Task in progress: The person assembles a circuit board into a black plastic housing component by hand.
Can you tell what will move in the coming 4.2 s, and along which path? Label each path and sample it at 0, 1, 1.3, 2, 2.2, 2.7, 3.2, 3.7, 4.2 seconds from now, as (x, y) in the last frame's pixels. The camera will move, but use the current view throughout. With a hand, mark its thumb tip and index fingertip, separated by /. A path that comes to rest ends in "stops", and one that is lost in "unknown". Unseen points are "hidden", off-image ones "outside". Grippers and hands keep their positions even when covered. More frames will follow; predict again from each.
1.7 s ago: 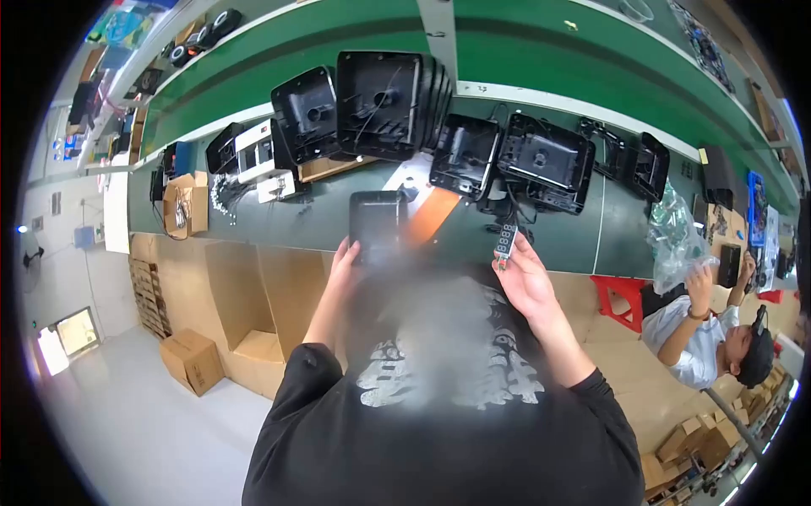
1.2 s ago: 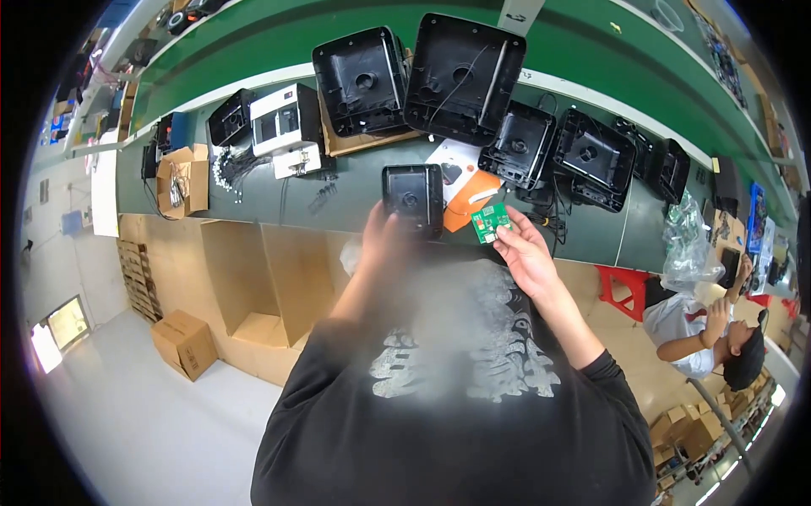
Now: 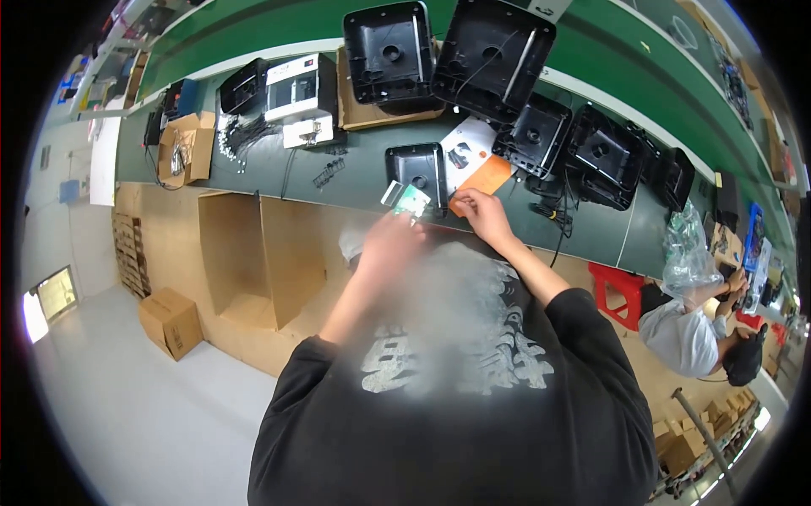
green circuit board with digit display: (411, 201) (409, 206) (401, 208) (385, 199) (394, 197) (406, 204) (406, 212) (404, 212) (388, 209)
thin black wire with white connector: (454, 204) (448, 185) (449, 182) (451, 194) (449, 195) (433, 201) (421, 207) (419, 207) (405, 205)
left hand: (401, 217)/(407, 215) (408, 223)/(405, 210) (399, 222)/(394, 205) (376, 223)/(373, 197) (387, 223)/(384, 193) (411, 234)/(389, 198) (412, 237)/(388, 204) (411, 238)/(387, 202) (372, 219)/(373, 197)
right hand: (458, 210)/(460, 195) (452, 193)/(445, 184) (451, 184)/(448, 177) (451, 195)/(449, 190) (448, 198)/(447, 191) (437, 201)/(428, 194) (424, 208)/(419, 202) (422, 209)/(417, 201) (412, 209)/(410, 202)

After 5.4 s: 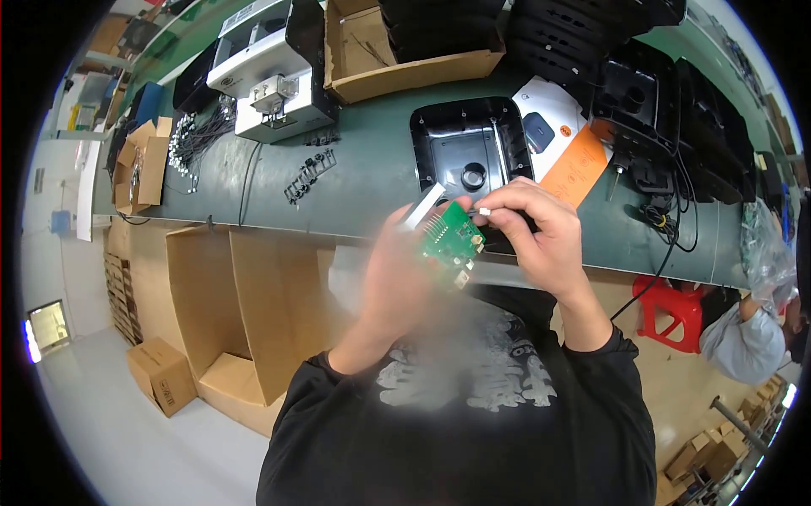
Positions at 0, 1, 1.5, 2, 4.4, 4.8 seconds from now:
green circuit board with digit display: (450, 240) (429, 259) (429, 268) (430, 272) (426, 277) (423, 276)
thin black wire with white connector: (484, 211) (512, 193) (512, 194) hidden (511, 197) (509, 197)
left hand: (466, 272)/(437, 200) (388, 270)/(433, 215) (378, 272)/(440, 228) (394, 266)/(434, 241) (364, 268)/(438, 228) (367, 272)/(435, 232)
right hand: (490, 215)/(483, 207) (508, 194)/(503, 185) (511, 194)/(506, 190) unknown

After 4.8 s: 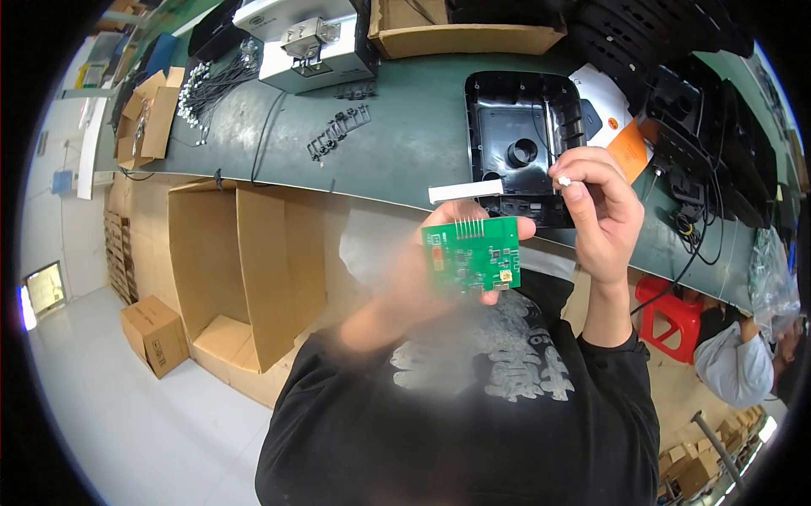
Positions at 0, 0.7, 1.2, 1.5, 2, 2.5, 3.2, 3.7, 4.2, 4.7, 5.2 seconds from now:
green circuit board with digit display: (471, 253) (466, 248) (452, 227) (444, 220) (448, 233) (448, 241) (451, 249) (454, 248) (452, 253) (472, 240) (458, 225)
left hand: (412, 243)/(485, 206) (408, 235)/(476, 210) (397, 216)/(461, 190) (375, 204)/(459, 180) (375, 215)/(455, 196) (446, 262)/(472, 218) (469, 275)/(478, 222) (458, 274)/(479, 229) (415, 262)/(473, 219) (422, 252)/(469, 198) (441, 265)/(440, 171)

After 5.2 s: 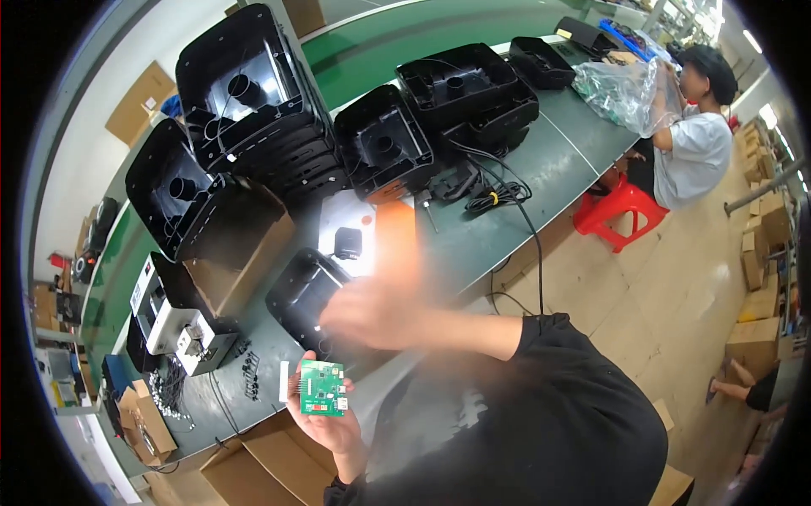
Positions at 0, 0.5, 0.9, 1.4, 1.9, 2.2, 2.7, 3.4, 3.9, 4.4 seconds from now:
green circuit board with digit display: (321, 388) (365, 373) (354, 375) (335, 381) (336, 398) (336, 383) (323, 400) (326, 407) (324, 407) (329, 400)
thin black wire with white connector: hidden hidden hidden (335, 335) (349, 323) (357, 315) (365, 311) (374, 307) stops
left hand: (317, 418)/(296, 367) (367, 411)/(338, 371) (344, 407)/(327, 366) (325, 408)/(307, 360) (303, 417)/(313, 371) (303, 407)/(326, 355) (303, 422)/(310, 363) (296, 426)/(318, 373) (290, 419)/(312, 381) (292, 413)/(318, 369)
right hand: (336, 330)/(335, 324) (351, 324)/(351, 317) (356, 327)/(357, 322) (348, 340)/(349, 330) (349, 346)/(352, 339) (359, 318)/(357, 311) (366, 310)/(364, 306) (372, 308)/(372, 305) stops

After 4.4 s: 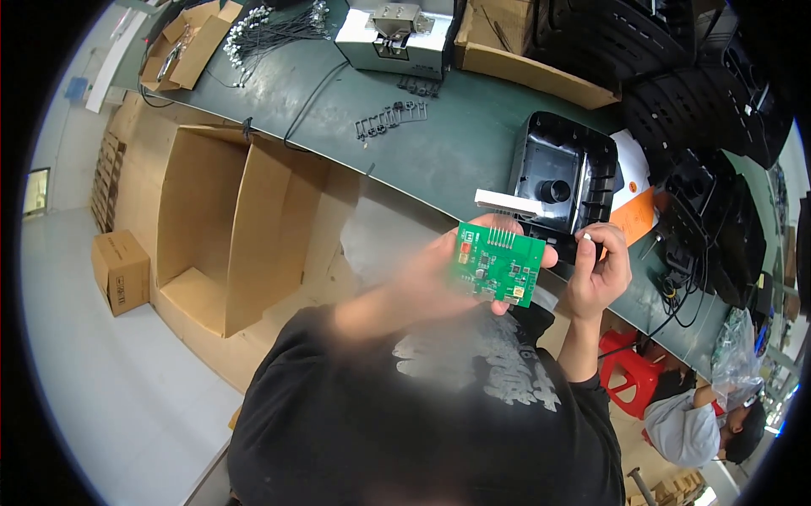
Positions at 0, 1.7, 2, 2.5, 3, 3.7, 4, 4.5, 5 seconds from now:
green circuit board with digit display: (498, 263) (493, 266) (495, 268) (506, 267) (494, 258) (487, 263) (491, 262) (492, 267) (500, 284)
thin black wire with white connector: (587, 237) (584, 240) (584, 238) (583, 240) (568, 234) (566, 236) (568, 236) (572, 238) (566, 232)
left hand: (444, 224)/(516, 223) (441, 245)/(512, 227) (442, 250)/(514, 228) (470, 305)/(504, 202) (450, 311)/(481, 179) (444, 308)/(456, 184) (460, 312)/(461, 186) (453, 254)/(488, 210) (511, 283)/(536, 224)
right hand: (582, 236)/(588, 235) (579, 240)/(591, 233) (580, 240)/(592, 233) (578, 240)/(590, 233) (565, 235)/(579, 231) (564, 237)/(575, 235) (566, 237)/(577, 234) (568, 239)/(578, 236) (566, 232)/(578, 232)

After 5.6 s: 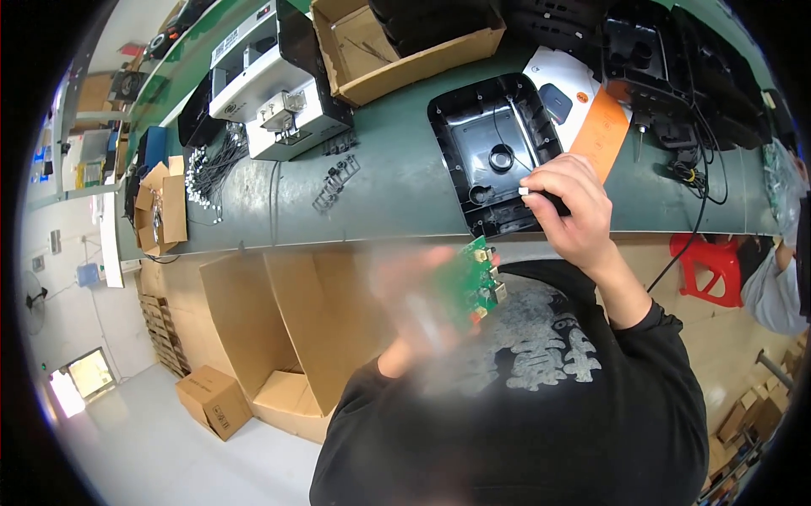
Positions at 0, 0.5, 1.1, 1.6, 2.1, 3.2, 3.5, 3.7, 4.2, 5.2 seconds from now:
green circuit board with digit display: (466, 283) (475, 237) (479, 226) (487, 224) (495, 186) (496, 187) (499, 188) (504, 187) (511, 176) (527, 194)
thin black wire with white connector: (523, 191) (514, 195) (498, 203) (505, 198) (514, 178) (512, 180) (516, 182) (521, 181) (528, 175) (533, 178)
left hand: (497, 299)/(453, 206) (488, 280)/(442, 193) (491, 260)/(438, 191) (500, 258)/(450, 184) (498, 205)/(478, 140) (496, 206)/(472, 142) (499, 205)/(474, 142) (504, 203)/(474, 141) (507, 188)/(496, 134) (500, 177)/(493, 139)
right hand: (526, 194)/(533, 186) (526, 196)/(522, 183) (515, 208)/(518, 195) (524, 201)/(526, 188) (539, 185)/(539, 173) (537, 187)/(534, 175) (539, 186)/(537, 174) (541, 187)/(540, 173) (546, 181)/(543, 165) (547, 181)/(541, 167)

